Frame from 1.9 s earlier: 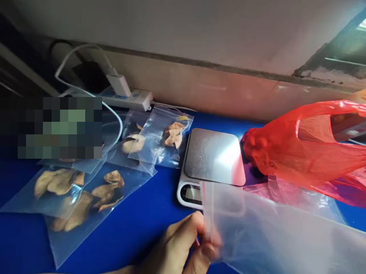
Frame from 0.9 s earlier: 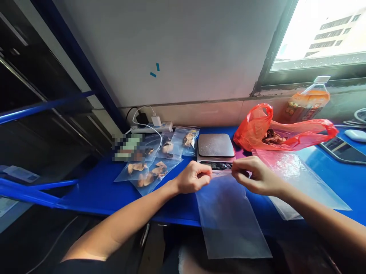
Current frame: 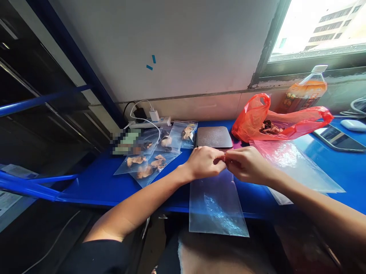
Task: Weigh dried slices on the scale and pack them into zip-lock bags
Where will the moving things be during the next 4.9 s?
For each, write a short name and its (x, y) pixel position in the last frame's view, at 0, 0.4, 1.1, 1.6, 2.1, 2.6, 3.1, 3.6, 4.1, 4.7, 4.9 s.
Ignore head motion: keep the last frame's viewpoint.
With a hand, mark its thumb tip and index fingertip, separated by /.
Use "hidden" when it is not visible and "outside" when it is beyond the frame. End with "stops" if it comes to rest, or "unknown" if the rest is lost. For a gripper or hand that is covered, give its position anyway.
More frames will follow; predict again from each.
empty clear zip-lock bag: (217, 202) (221, 185) (239, 190) (249, 200) (246, 196) (220, 173) (241, 169) (271, 135) (227, 184) (233, 187) (233, 187)
left hand: (224, 163)/(223, 167) (215, 157)/(214, 160) (214, 158)/(214, 160) (224, 162)/(222, 163) (220, 158)/(220, 161) (201, 141)/(202, 144) (205, 145)/(206, 149) (179, 133)/(176, 131) (219, 151)/(222, 139) (234, 186)/(240, 183) (233, 186)/(239, 183)
right hand: (230, 163)/(231, 170) (238, 155)/(236, 158) (230, 151)/(227, 144) (229, 162)/(228, 164) (226, 159)/(227, 161) (236, 146)/(237, 148) (247, 137)/(249, 141) (331, 113)/(328, 115) (259, 173)/(256, 157) (245, 227)/(239, 226) (248, 225)/(244, 230)

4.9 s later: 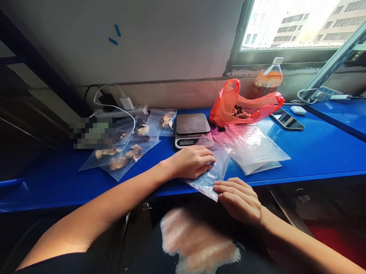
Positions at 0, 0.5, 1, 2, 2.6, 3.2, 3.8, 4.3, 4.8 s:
empty clear zip-lock bag: (210, 169) (235, 159) (257, 149) hidden hidden hidden hidden hidden hidden
zip-lock bag with pale dried slices: (163, 123) (163, 123) (160, 121) (180, 119) (178, 126) (178, 130) (183, 132) (184, 132) (187, 133)
left hand: (210, 167)/(215, 164) (160, 117)/(157, 113) (154, 120)/(150, 110) (171, 120)/(169, 108) (172, 123)/(174, 114) (172, 122)/(176, 116) (192, 130)/(190, 135) (189, 134)/(188, 139) (189, 133)/(189, 138)

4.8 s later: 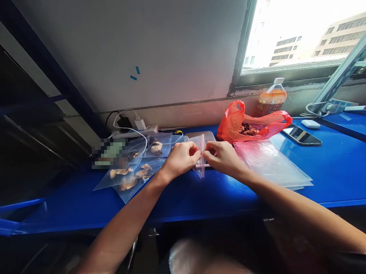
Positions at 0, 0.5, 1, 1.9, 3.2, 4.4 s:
zip-lock bag with pale dried slices: (198, 154) (201, 154) (204, 158) (193, 145) (200, 140) (223, 177)
left hand: (199, 152)/(199, 157) (204, 156)/(201, 161) (203, 158)/(202, 162) (192, 144)/(190, 149) (194, 113)/(192, 115) (243, 201)/(247, 211)
right hand: (206, 153)/(211, 158) (208, 149)/(202, 138) (211, 142)/(207, 142) (200, 164)/(200, 155) (260, 120)/(261, 125) (296, 223)/(249, 224)

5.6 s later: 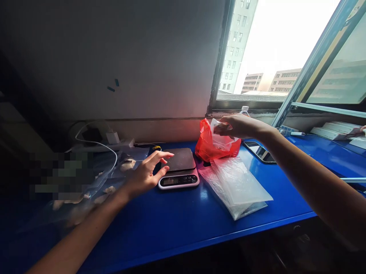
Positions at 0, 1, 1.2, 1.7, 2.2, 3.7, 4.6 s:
zip-lock bag with pale dried slices: (222, 133) (171, 169) (169, 174) (152, 183) (146, 190) (170, 231) (187, 185)
left hand: (167, 167)/(174, 157) (170, 181)/(173, 179) (175, 190)/(176, 187) (183, 215)/(178, 207) (182, 248)/(174, 240) (170, 187)/(167, 191) (167, 188)/(170, 193)
right hand: (219, 130)/(224, 132) (165, 181)/(171, 168) (173, 178)/(175, 170) (183, 203)/(169, 183) (175, 265)/(160, 194) (181, 186)/(187, 196) (207, 157)/(208, 169)

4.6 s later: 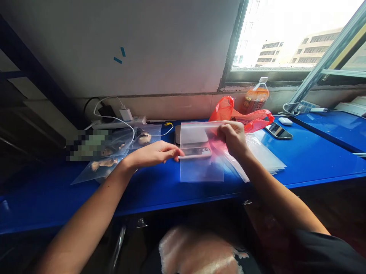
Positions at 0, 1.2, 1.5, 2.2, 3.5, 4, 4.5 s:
zip-lock bag with pale dried slices: (201, 152) (194, 177) (162, 179) (160, 192) (189, 210) (186, 214) (185, 209)
left hand: (185, 154)/(185, 159) (182, 145)/(184, 140) (197, 215)/(207, 204) (176, 186)/(188, 169) (170, 186)/(179, 173) (155, 197)/(161, 180) (147, 207)/(151, 187)
right hand: (221, 127)/(221, 138) (199, 146)/(204, 153) (181, 159)/(182, 159) (191, 210)/(181, 206) (181, 194)/(188, 183) (174, 205)/(171, 175) (176, 196)/(172, 173)

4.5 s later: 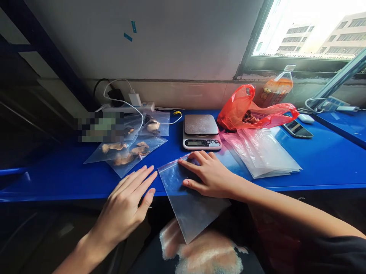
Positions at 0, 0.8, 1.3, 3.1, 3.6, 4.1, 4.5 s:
zip-lock bag with pale dried slices: (190, 198) (207, 200) (201, 198) hidden hidden hidden hidden
zip-lock bag with dark dried slices: (126, 130) (126, 130) (126, 130) (126, 130) (118, 136) (151, 140) (187, 144)
left hand: (154, 192)/(158, 173) (187, 174)/(188, 172) (185, 173)/(183, 167) (118, 123)/(117, 126) (131, 116)/(132, 117) unknown
right hand: (183, 184)/(179, 162) (208, 168)/(212, 152) (214, 167)/(220, 152) unknown

